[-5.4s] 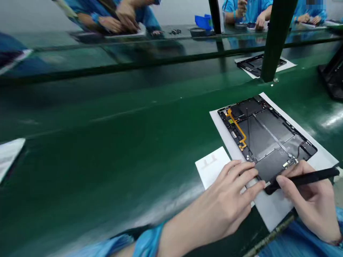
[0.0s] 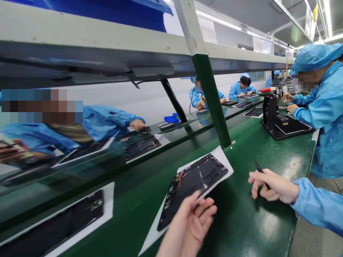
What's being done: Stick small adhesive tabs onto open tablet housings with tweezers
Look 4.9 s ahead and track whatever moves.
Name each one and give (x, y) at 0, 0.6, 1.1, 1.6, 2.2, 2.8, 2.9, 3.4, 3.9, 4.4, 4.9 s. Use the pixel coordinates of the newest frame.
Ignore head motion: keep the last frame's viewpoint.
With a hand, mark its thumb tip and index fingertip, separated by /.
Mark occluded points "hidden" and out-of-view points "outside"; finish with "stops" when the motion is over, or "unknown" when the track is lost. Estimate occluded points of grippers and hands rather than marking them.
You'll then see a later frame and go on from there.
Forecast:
black tweezers: (260, 172) (275, 169) (262, 171) (263, 167) (268, 162) (192, 230) (196, 228) (198, 225) (188, 231) (266, 214) (282, 234)
open tablet housing on white sheet: hidden (246, 212) (244, 210) (249, 206) (235, 213) stops
small white adhesive tab backing sheet: (190, 251) (190, 251) outside outside outside outside outside outside outside outside outside
right hand: (246, 171)/(252, 183) (264, 182)/(266, 183) (259, 175)/(261, 178) (258, 173)/(269, 175) (253, 165)/(264, 174) (174, 247)/(192, 244) (182, 243)/(192, 246) (188, 237)/(194, 240) outside/(189, 245) (255, 223)/(264, 227) (264, 239)/(272, 255)

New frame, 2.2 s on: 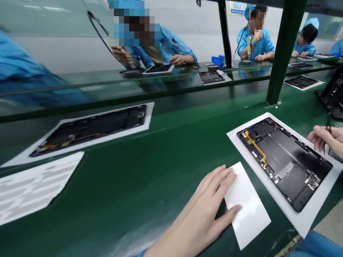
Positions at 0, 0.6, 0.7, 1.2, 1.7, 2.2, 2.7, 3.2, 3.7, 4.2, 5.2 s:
black tweezers: (327, 132) (241, 149) (242, 150) (242, 149) (237, 148) (317, 172) (327, 193) (328, 194) (328, 193) (327, 194) (318, 188)
small white adhesive tab backing sheet: (244, 205) (258, 207) (258, 205) (256, 205) (252, 206) (241, 184) stops
left hand: (235, 198)/(239, 174) (246, 216)/(245, 179) (246, 217)/(245, 178) (243, 215)/(244, 178) (240, 211)/(251, 182) (267, 222)/(275, 209) (282, 220)/(288, 216) (283, 217)/(288, 215) (282, 217)/(288, 215) (281, 215)/(290, 209) (279, 223)/(286, 211)
right hand: (310, 127)/(309, 142) (229, 152)/(238, 158) (232, 153)/(238, 159) (234, 152)/(238, 156) (221, 158)/(235, 157) (304, 172)/(307, 180) (303, 187)/(308, 200) (304, 187)/(311, 204) (305, 187)/(310, 203) (302, 187)/(310, 205) (294, 186)/(302, 203)

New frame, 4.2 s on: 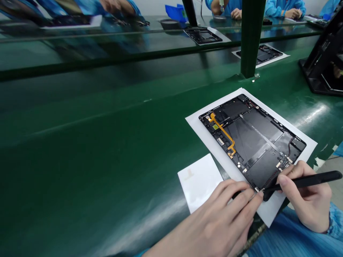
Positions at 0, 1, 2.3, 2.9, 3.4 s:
black tweezers: (303, 181) (294, 175) (299, 184) (297, 179) (303, 190)
left hand: (252, 214)/(264, 199) (249, 222)/(261, 199) (250, 216)/(262, 200) (239, 205)/(258, 191) (240, 204)/(259, 192)
right hand: (277, 176)/(285, 194) (269, 176)/(276, 193) (274, 180)/(280, 196) (271, 177)/(279, 196) (272, 188)/(280, 202)

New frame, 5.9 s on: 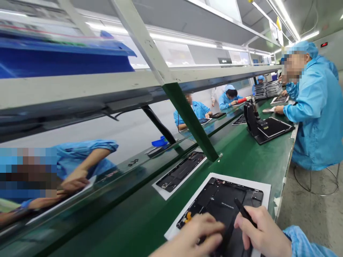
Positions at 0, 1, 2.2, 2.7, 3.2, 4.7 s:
black tweezers: (245, 216) (262, 163) (267, 161) (264, 162) (261, 165) (267, 172)
open tablet housing on white sheet: (222, 218) (215, 212) outside stops
open tablet housing on white sheet: (181, 171) (181, 171) (160, 192) (153, 194) (159, 188) (232, 203)
left hand: (212, 223)/(215, 220) (176, 186)/(171, 194) (137, 220)/(128, 225) (128, 211)/(126, 214) (154, 189)/(160, 188) outside
right hand: (233, 220)/(236, 233) (256, 165)/(256, 160) (262, 164)/(262, 165) (260, 166)/(262, 166) (253, 171)/(256, 173) (255, 180)/(257, 178)

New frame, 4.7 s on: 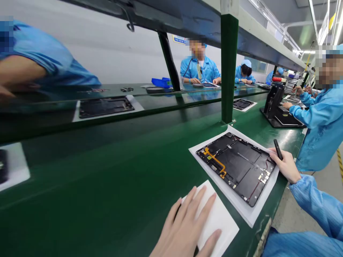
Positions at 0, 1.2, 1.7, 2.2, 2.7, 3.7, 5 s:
black tweezers: (279, 151) (286, 158) (253, 138) (189, 183) (188, 185) (188, 185) (194, 174)
open tablet housing on white sheet: (237, 164) (249, 173) (241, 180) stops
small white adhesive tab backing sheet: (212, 218) (208, 236) (206, 232) (211, 236) (214, 236) (218, 236) (218, 230)
left hand: (212, 236)/(218, 199) (219, 239)/(214, 202) outside/(239, 235) (236, 252)/(232, 229) outside/(232, 215) outside/(231, 214) outside/(227, 210)
right hand: (266, 153)/(265, 153) (277, 163)/(271, 157) (241, 125)/(242, 141) (172, 186)/(188, 192) (170, 197)/(183, 200) (174, 194)/(186, 197) (183, 179)/(199, 180)

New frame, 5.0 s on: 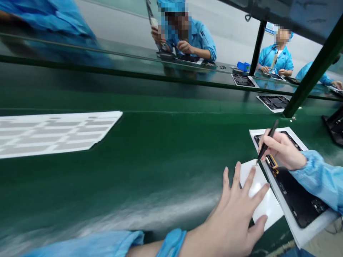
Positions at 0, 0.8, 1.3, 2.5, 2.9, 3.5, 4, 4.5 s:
black tweezers: (267, 141) (340, 219) (339, 221) (334, 220) (330, 209) (329, 209) (328, 209) (330, 205)
small white adhesive tab backing sheet: (260, 194) (250, 180) stops
left hand: (257, 219)/(268, 186) (289, 232)/(293, 228) (289, 229)/(294, 224) (287, 232)/(297, 217) (287, 232)/(295, 219) (287, 236)/(296, 220) (287, 236)/(295, 220) (279, 217)/(293, 212)
right hand: (264, 139)/(264, 149) (317, 204)/(320, 219) (314, 207)/(317, 224) (311, 208)/(318, 223) (308, 201)/(310, 210) (307, 199)/(310, 212) (305, 201)/(309, 213) (312, 197)/(313, 212)

